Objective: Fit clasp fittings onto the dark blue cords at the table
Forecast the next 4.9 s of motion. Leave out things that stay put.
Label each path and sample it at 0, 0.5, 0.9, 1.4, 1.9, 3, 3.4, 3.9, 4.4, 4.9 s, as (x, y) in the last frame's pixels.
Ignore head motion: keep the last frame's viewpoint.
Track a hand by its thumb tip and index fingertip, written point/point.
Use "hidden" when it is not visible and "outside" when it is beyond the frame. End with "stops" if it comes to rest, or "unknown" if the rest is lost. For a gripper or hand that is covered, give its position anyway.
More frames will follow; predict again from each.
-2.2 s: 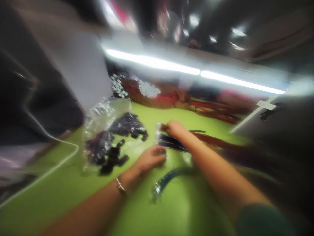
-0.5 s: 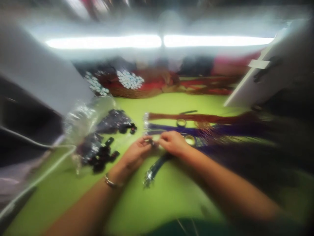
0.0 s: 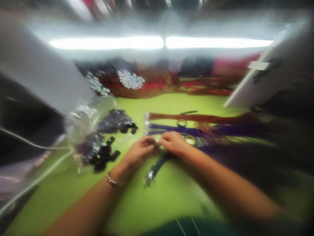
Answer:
small black connector: hidden hidden hidden hidden hidden hidden hidden (134, 129) (133, 131) (149, 142)
thin reddish-brown cord: (159, 141) (160, 140) (161, 140) (161, 141) (161, 141) (246, 146) hidden hidden hidden hidden
thin dark teal cord: hidden hidden hidden hidden hidden hidden hidden (156, 157) (157, 144) (159, 142)
left hand: (156, 146)/(155, 139) (157, 147)/(157, 140) (157, 148)/(156, 141) (158, 149)/(157, 142) (157, 148)/(156, 142) (163, 166)/(166, 142) (129, 128)/(132, 127) (136, 134)/(140, 130) (138, 136)/(138, 126) (152, 144)/(153, 136)
right hand: (161, 140)/(163, 146) (161, 139)/(163, 143) (161, 140)/(163, 145) (161, 141)/(164, 147) (160, 143)/(164, 147) (255, 146)/(251, 149) (202, 151)/(196, 151) (159, 160)/(160, 162) (158, 144)/(157, 147) (160, 143)/(161, 148)

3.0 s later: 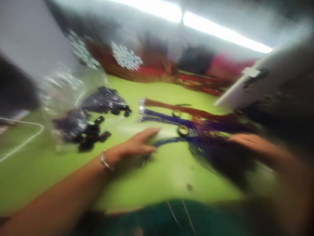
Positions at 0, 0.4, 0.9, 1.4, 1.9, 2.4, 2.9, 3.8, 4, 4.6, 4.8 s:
small black connector: hidden hidden (127, 113) (128, 114) (144, 126) (147, 127) (146, 126) (150, 142) (149, 138) (145, 126) (146, 128)
thin dark teal cord: hidden hidden (149, 143) (152, 130) (154, 128) (153, 130) (154, 127) hidden hidden hidden hidden
thin dark blue cord: hidden hidden hidden hidden hidden hidden hidden (151, 121) (145, 120) (155, 123) (155, 126)
left hand: (156, 151)/(161, 130) (124, 109)/(126, 110) (129, 118)/(133, 115) (133, 120)/(133, 109) (147, 129)/(149, 122) (148, 130)/(150, 124) (147, 129)/(148, 123) (149, 148)/(153, 143) (150, 149)/(155, 145) (148, 129)/(148, 123) (148, 129)/(148, 123)
right hand: (236, 139)/(232, 142) (198, 138)/(192, 138) (152, 145)/(152, 148) (153, 130)/(152, 133) (155, 130)/(156, 135) (155, 131)/(157, 137) (155, 128)/(156, 131) (153, 124)/(151, 126) (145, 121)/(146, 124) (157, 124)/(156, 129) (156, 127)/(155, 132)

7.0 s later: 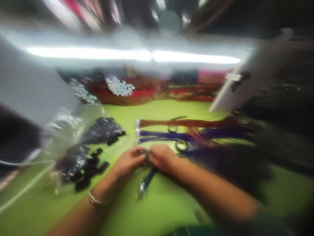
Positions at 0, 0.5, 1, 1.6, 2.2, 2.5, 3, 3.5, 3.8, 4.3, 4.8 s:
thin reddish-brown cord: hidden hidden (163, 120) (161, 119) (161, 118) (144, 128) (152, 141) (152, 144) stops
left hand: (147, 156)/(148, 150) (144, 151)/(143, 145) (144, 151)/(143, 145) (144, 151)/(144, 145) (144, 151)/(144, 145) (143, 152)/(144, 145) (144, 151)/(144, 144) (145, 152)/(145, 145) (147, 153)/(146, 146) stops
right hand: (150, 155)/(152, 157) (157, 130)/(156, 132) (164, 122)/(164, 125) (160, 121)/(161, 122) (161, 119)/(161, 120) (147, 131)/(144, 133) (154, 143)/(153, 146) (155, 146)/(153, 150) (155, 148)/(153, 152) (154, 148)/(154, 153) (155, 148)/(154, 150)

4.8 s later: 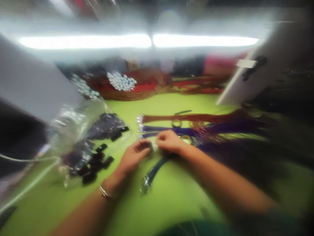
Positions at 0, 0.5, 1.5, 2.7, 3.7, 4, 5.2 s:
thin reddish-brown cord: (157, 140) (155, 147) (234, 140) hidden hidden hidden hidden
thin dark teal cord: hidden hidden hidden (155, 145) (154, 148) (153, 150) (152, 152)
left hand: (150, 149)/(150, 142) (153, 152)/(153, 146) (151, 149)/(154, 144) (117, 155)/(119, 153) (146, 148)/(149, 141) (146, 149)/(149, 143) (150, 150)/(151, 147)
right hand: (159, 144)/(158, 146) (158, 147)/(157, 150) (239, 142)/(238, 143) (155, 147)/(154, 150) (155, 148)/(157, 152) (154, 149)/(157, 152) (154, 152)/(158, 157)

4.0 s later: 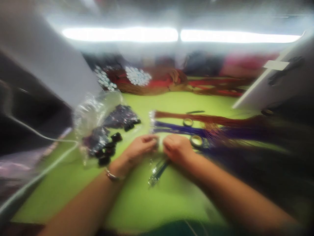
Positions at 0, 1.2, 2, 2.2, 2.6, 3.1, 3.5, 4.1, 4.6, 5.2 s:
small black connector: (156, 141) (159, 145) (162, 151) (161, 147) (156, 137) (157, 139) stops
thin dark blue cord: hidden hidden (162, 127) (163, 124) (165, 128) (166, 139) (167, 140) (167, 140) (167, 141) (166, 138)
left hand: (157, 143)/(159, 138) (161, 144)/(161, 141) (164, 156)/(166, 154) (163, 150)/(165, 145) (158, 140)/(159, 133) (158, 140)/(159, 133) (159, 141)/(160, 135) stops
right hand: (165, 144)/(167, 147) (164, 147)/(167, 151) (161, 128)/(161, 130) (164, 124)/(163, 127) (166, 129)/(165, 133) (167, 139)/(167, 142) (167, 140)/(169, 143) (168, 140)/(168, 142) (167, 141)/(169, 143) (167, 139)/(166, 144)

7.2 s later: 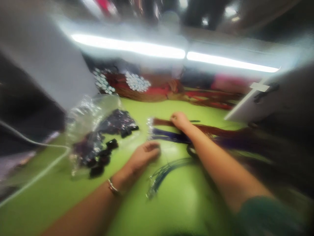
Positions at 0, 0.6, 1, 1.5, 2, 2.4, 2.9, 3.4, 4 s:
small black connector: (158, 148) (159, 147) (160, 148) (159, 148) (161, 149) (160, 149) (163, 141) hidden hidden
thin reddish-brown cord: (172, 119) (159, 129) (164, 142) (164, 145) (164, 148) (165, 147) (170, 139) (247, 160) hidden
left hand: (160, 150)/(160, 145) (161, 150)/(161, 145) (161, 150)/(160, 143) (160, 150)/(159, 143) (161, 152)/(162, 145) (161, 152)/(162, 145) (162, 149)/(161, 137) (169, 170)/(171, 153) (145, 144)/(146, 141)
right hand: (171, 119)/(171, 120) (159, 130)/(158, 133) (166, 143)/(163, 145) (166, 146)/(163, 149) (165, 149)/(164, 152) (167, 148)/(165, 150) (172, 140)/(168, 142) (253, 165)/(248, 165) (160, 176)/(159, 176)

